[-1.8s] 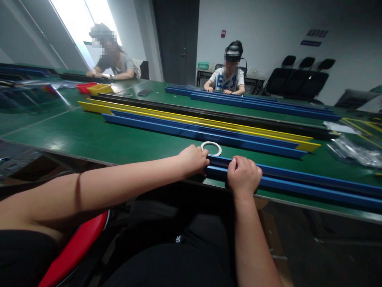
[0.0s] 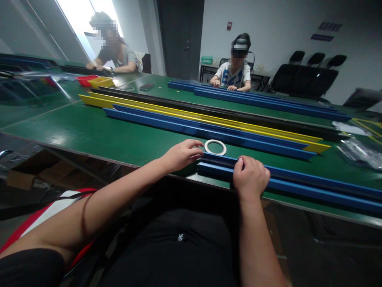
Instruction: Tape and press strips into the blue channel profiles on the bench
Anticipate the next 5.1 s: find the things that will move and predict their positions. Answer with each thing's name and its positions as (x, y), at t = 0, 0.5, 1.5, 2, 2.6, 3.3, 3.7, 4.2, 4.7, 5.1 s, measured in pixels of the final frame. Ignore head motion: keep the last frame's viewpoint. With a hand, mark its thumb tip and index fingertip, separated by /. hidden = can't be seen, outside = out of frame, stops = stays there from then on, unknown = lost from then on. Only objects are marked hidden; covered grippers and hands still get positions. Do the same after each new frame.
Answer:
long blue channel profile: (290, 182) (287, 182) (283, 183) (286, 181) (284, 181) (273, 178) (276, 179) (277, 180) (278, 180) (285, 181)
thin white tape backing strip: hidden hidden hidden (207, 159) (213, 159) (212, 160) (212, 159) (211, 159) (213, 161) (222, 161)
left hand: (200, 156)/(203, 156) (199, 161)/(203, 161) (203, 159)/(203, 161) (208, 157)/(207, 158) (214, 158)/(213, 160) (209, 160)/(212, 160) (210, 160)/(212, 160) (203, 155)/(203, 160) (202, 159)/(199, 159) (200, 157)/(199, 154)
right hand: (242, 160)/(240, 160) (242, 160)/(240, 161) (241, 161)/(240, 160) (241, 161)/(240, 161) (241, 160)/(240, 160) (216, 164)/(215, 164) (215, 166)/(212, 162) (218, 164)/(215, 160) (220, 161)/(218, 160) (229, 160)/(229, 150)

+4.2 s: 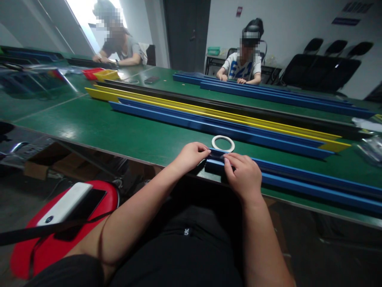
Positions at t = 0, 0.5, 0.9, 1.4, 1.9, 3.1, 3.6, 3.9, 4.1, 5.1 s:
long blue channel profile: (293, 181) (293, 181) (302, 183) (313, 190) (329, 197) (319, 196) (320, 194) (322, 195) (322, 198) (270, 187)
thin white tape backing strip: (220, 156) (222, 158) (231, 158) (251, 163) (270, 174) (258, 172) (271, 176) (265, 173) (259, 173) (213, 165)
left hand: (211, 152)/(211, 157) (209, 156)/(206, 155) (207, 154)/(206, 150) (242, 166)/(240, 155) (251, 180)/(240, 158) (229, 174)/(219, 155) (268, 185)/(249, 165) (259, 185)/(242, 165) (243, 183)/(230, 162) (195, 166)/(193, 147)
right hand: (227, 161)/(223, 158) (230, 159)/(227, 157) (239, 158)/(239, 147) (267, 162)/(260, 159) (292, 169)/(282, 171) (263, 167)/(275, 182) (280, 172)/(272, 164) (280, 168)/(271, 171) (271, 168)/(270, 174) (227, 169)/(229, 175)

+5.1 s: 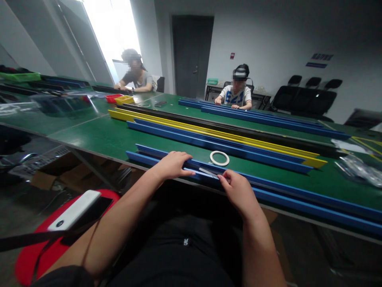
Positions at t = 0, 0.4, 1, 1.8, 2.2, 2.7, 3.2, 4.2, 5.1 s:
long blue channel profile: (255, 191) (265, 193) stops
thin white tape backing strip: (209, 173) (218, 173) (221, 173) (223, 174) (221, 174) (224, 176) (225, 176) stops
left hand: (195, 174)/(194, 159) (207, 178)/(204, 163) stops
right hand: (220, 175)/(223, 182) (231, 174)/(236, 182) (236, 174)/(241, 182) (240, 176)/(233, 172) (232, 174)/(236, 178) (236, 177)/(238, 181) (239, 177)/(232, 174) (234, 177)/(237, 180) (239, 176)/(234, 176)

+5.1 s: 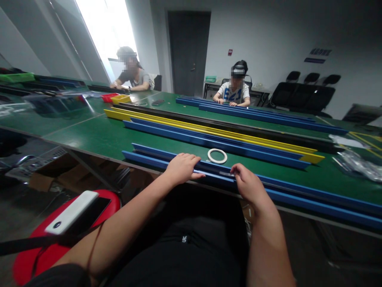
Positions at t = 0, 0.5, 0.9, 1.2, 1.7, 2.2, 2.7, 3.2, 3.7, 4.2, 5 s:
long blue channel profile: (264, 190) (265, 190) (268, 190) (271, 191) (273, 192) (261, 189) stops
thin white tape backing strip: (226, 174) (227, 173) (231, 176) (229, 175) (230, 176) (214, 171) (215, 170) (215, 170) (219, 172) (219, 172) (223, 174)
left hand: (204, 176)/(200, 160) (217, 182)/(212, 163) (235, 185)/(222, 169) (233, 185)/(221, 169) (233, 186)/(220, 169) (194, 176)/(191, 158) (195, 175)/(190, 159) (195, 175)/(191, 158) (195, 176)/(190, 159) (195, 176)/(190, 159) (209, 181)/(208, 163)
right hand: (236, 173)/(231, 173) (234, 172)/(233, 171) (237, 173)/(235, 174) (236, 173)/(235, 174) (238, 176)/(235, 175) (231, 174)/(229, 175) (237, 174)/(227, 169) (226, 172)/(235, 178) (235, 175)/(229, 170) (227, 173)/(231, 175) (236, 174)/(229, 172)

